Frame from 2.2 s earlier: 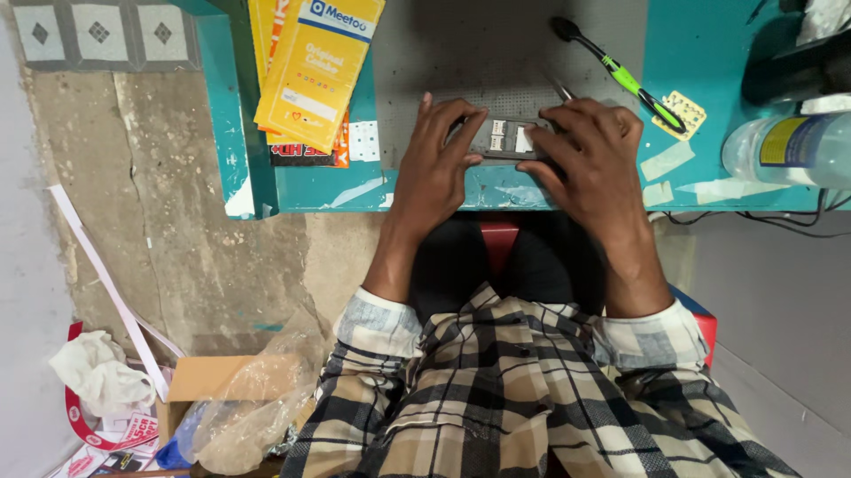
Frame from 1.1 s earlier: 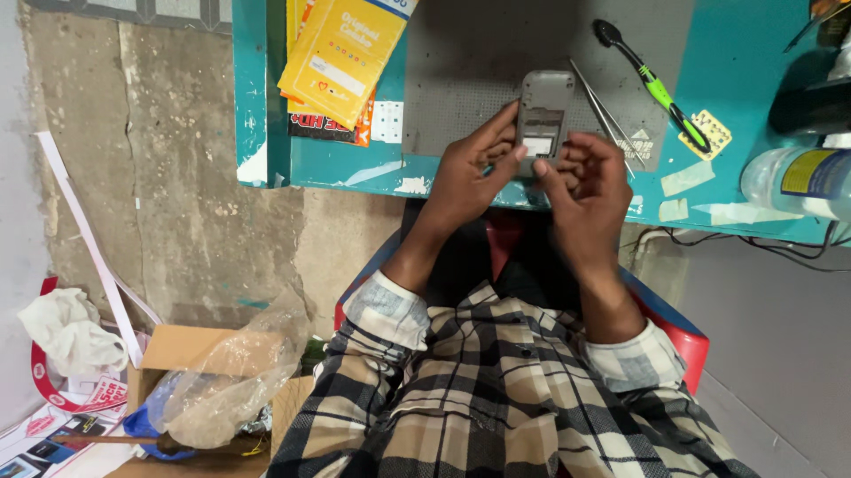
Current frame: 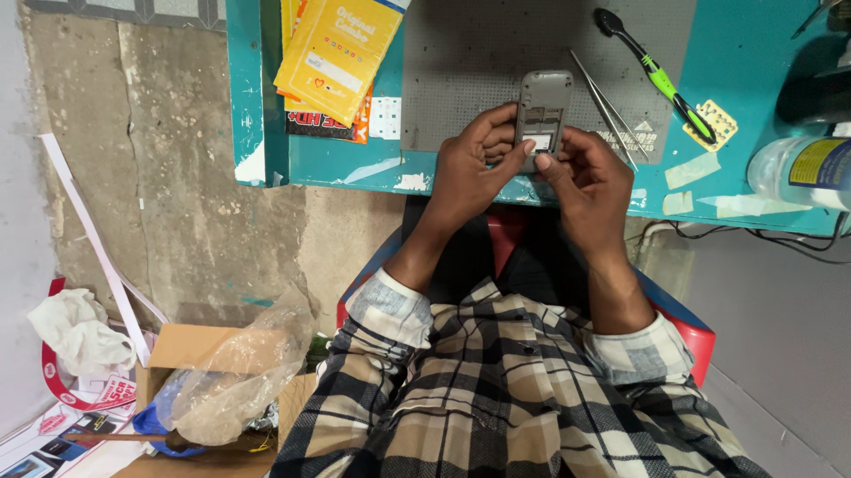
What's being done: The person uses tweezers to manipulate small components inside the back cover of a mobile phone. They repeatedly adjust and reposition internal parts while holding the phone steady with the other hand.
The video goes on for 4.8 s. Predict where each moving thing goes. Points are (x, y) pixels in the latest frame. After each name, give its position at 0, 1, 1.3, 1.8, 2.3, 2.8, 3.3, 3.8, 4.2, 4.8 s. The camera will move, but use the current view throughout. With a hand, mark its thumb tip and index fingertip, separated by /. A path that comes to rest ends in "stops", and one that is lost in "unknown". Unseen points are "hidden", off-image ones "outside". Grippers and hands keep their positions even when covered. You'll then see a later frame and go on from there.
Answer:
grey mobile phone with open back: (541, 117) (546, 108) (548, 109) (542, 104) (540, 95) (533, 109) stops
metal tweezers: (602, 108) (602, 108) (602, 108) (602, 108) (661, 83) (609, 118) (604, 120) (600, 120) (604, 122) (607, 123)
left hand: (530, 147)/(521, 106) (532, 140)/(525, 96) (536, 138)/(527, 101) (534, 129)/(525, 95) (530, 128)/(517, 96) (529, 127)/(517, 99) (526, 132)/(515, 104) stops
right hand: (540, 158)/(550, 134) (545, 148)/(554, 124) (544, 144)/(554, 120) (584, 121)/(601, 99) (647, 107)/(650, 105) (594, 134)/(609, 113) (586, 133)/(603, 115) (580, 136)/(602, 117) (582, 133)/(606, 119) (582, 129)/(610, 121)

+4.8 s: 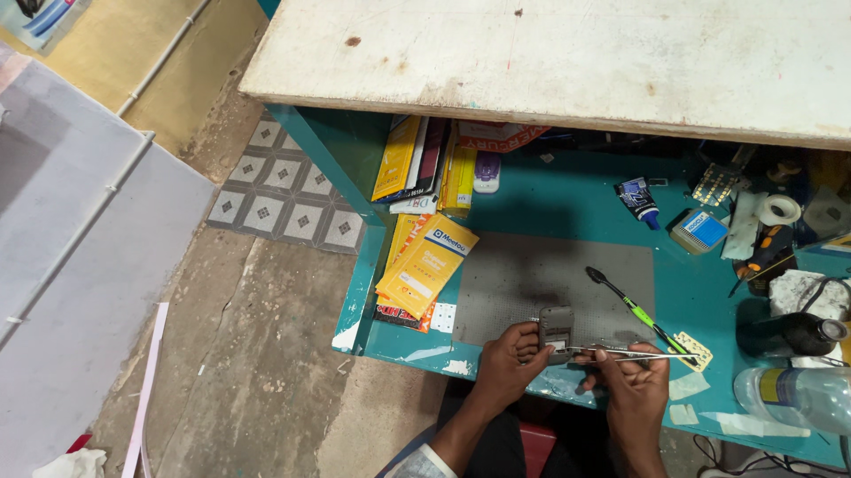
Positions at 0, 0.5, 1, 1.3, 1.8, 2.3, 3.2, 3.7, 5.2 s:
grey mobile phone with open back: (556, 335) (557, 333) (558, 339) (557, 341) (562, 349) (562, 349) (572, 361) (572, 355) (549, 346)
metal tweezers: (633, 353) (638, 353) (642, 361) (636, 364) (645, 376) (640, 398) (623, 366) (634, 364) (621, 379)
left hand: (553, 351)/(542, 326) (554, 349)/(544, 324) (555, 356)/(544, 330) (553, 362)/(537, 337) (557, 372)/(542, 340) (557, 374)/(544, 345) (559, 382)/(551, 354) (562, 381)/(550, 352) (544, 364)/(531, 340)
right hand: (604, 352)/(629, 346) (608, 353)/(631, 344) (602, 361)/(636, 352) (599, 361)/(637, 356) (602, 365)/(645, 369) (592, 374)/(636, 384) (591, 369)/(626, 365) (594, 366)/(628, 358) (602, 369)/(616, 367)

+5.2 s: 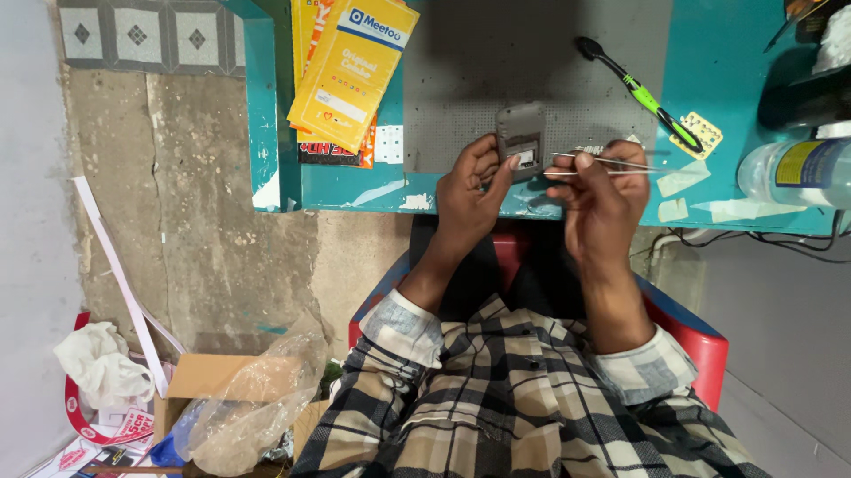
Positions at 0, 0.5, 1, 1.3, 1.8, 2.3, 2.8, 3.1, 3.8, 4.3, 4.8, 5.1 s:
grey mobile phone with open back: (521, 139) (513, 131) (515, 129) (519, 126) (516, 126) (503, 138) (507, 132) (505, 130) (490, 118) (494, 122) stops
metal tweezers: (614, 166) (614, 183) (602, 185) (585, 186) (606, 170) (588, 180) (604, 167) (592, 173) (589, 178) (590, 180) (605, 156) (602, 164)
left hand: (515, 162)/(499, 136) (510, 154)/(496, 129) (514, 152)/(496, 126) (516, 153)/(497, 125) (515, 153)/(496, 126) (505, 159)/(486, 134) (507, 157)/(491, 130) (504, 155)/(488, 127) (495, 144)/(492, 123) (501, 147)/(498, 130) stops
right hand: (585, 156)/(602, 151) (560, 161)/(584, 161) (545, 167)/(566, 162) (535, 169)/(553, 164) (547, 157)/(560, 152) (546, 155)/(557, 155) (553, 149)/(568, 148) (548, 150)/(561, 148) (538, 149)/(551, 151) (540, 144)/(555, 146) (549, 139)/(558, 138) (547, 141)/(557, 140)

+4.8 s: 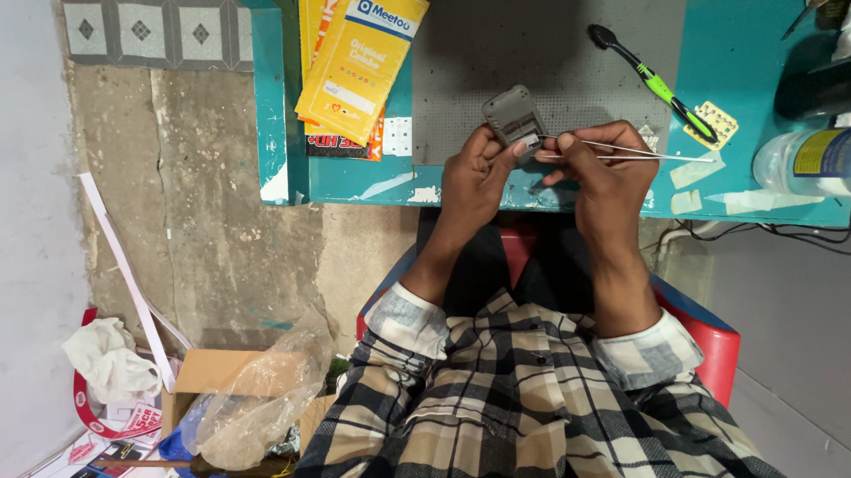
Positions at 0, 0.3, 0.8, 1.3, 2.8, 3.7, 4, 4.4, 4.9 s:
metal tweezers: (625, 153) (622, 160) (620, 157) (613, 155) (568, 147) (565, 153) (570, 146) (574, 155) (630, 167)
left hand: (519, 146)/(519, 130) (520, 147)/(517, 135) (524, 149)/(519, 145) (516, 149)/(515, 140) (528, 159)/(523, 147) (521, 156)/(519, 130) (521, 162)/(510, 115) (518, 162)/(505, 112) (502, 150)/(498, 101)
right hand: (568, 135)/(577, 135) (566, 138)/(576, 137) (562, 136)/(567, 137) (556, 135)/(561, 135) (543, 157)/(545, 140) (536, 151)/(539, 136) (541, 144)/(541, 131) (537, 144)/(538, 133) (648, 128)/(603, 129)

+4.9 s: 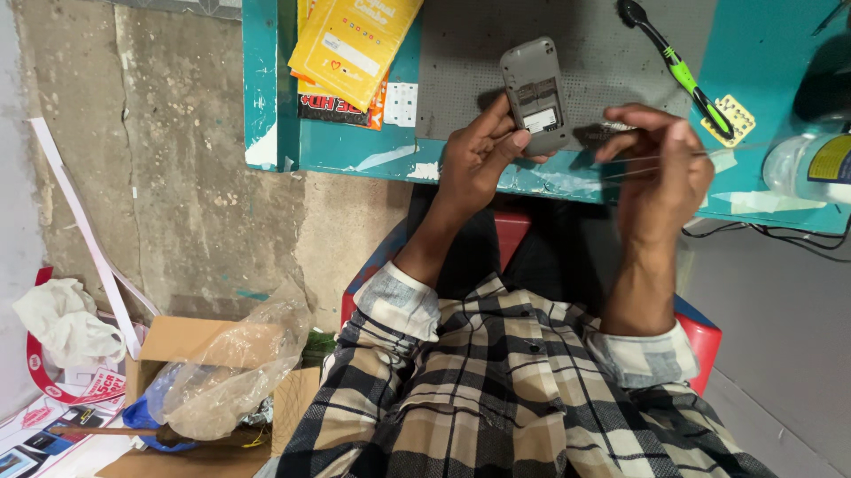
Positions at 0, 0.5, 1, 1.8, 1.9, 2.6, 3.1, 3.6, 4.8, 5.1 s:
grey mobile phone with open back: (536, 97) (542, 101) (527, 106) (509, 108) (509, 108) (502, 116) (503, 119) (499, 120) (501, 131) (501, 131)
metal tweezers: (657, 163) (698, 186) (625, 194) (606, 182) (610, 182) (611, 165) (619, 126) (627, 86) (623, 173) (581, 129)
left hand: (524, 134)/(522, 80) (531, 136)/(538, 94) (525, 139)/(520, 104) (498, 123)/(502, 93) (502, 123)/(506, 96) (509, 126)/(498, 119) (510, 126)/(493, 124) (506, 128)/(484, 132) (509, 137)/(490, 128) (508, 137)/(488, 131)
right hand: (683, 124)/(633, 121) (680, 162)/(650, 154) (575, 170)/(596, 155) (557, 154)/(583, 142) (559, 150)/(580, 135) (553, 133)/(569, 122) (550, 108)/(562, 106) (548, 94)/(556, 94) (583, 134)/(575, 128) (531, 137)/(552, 117)

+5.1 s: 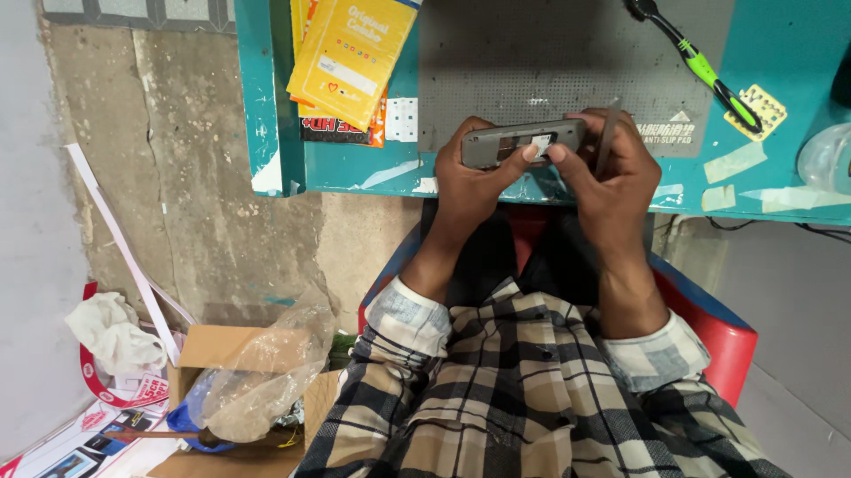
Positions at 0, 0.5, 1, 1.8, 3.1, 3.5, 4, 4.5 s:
grey mobile phone with open back: (523, 143) (521, 143) (520, 136) (522, 121) (531, 131) (531, 122) (515, 113) (503, 107)
metal tweezers: (606, 138) (574, 137) (571, 136) (646, 174) (651, 165) (643, 136) (606, 144) (602, 149)
left hand: (530, 149)/(509, 143) (533, 148)/(513, 144) (523, 140)/(513, 129) (507, 135)/(515, 120) (520, 147)/(525, 118) (526, 140)/(526, 111) (509, 130)/(512, 102) (495, 123)/(501, 106)
right hand: (554, 148)/(575, 126) (547, 138)/(565, 130) (549, 136)/(563, 129) (600, 161)/(612, 146) (605, 140)/(618, 141) (609, 115)/(612, 119) (594, 123)/(589, 128) (586, 123)/(586, 130)

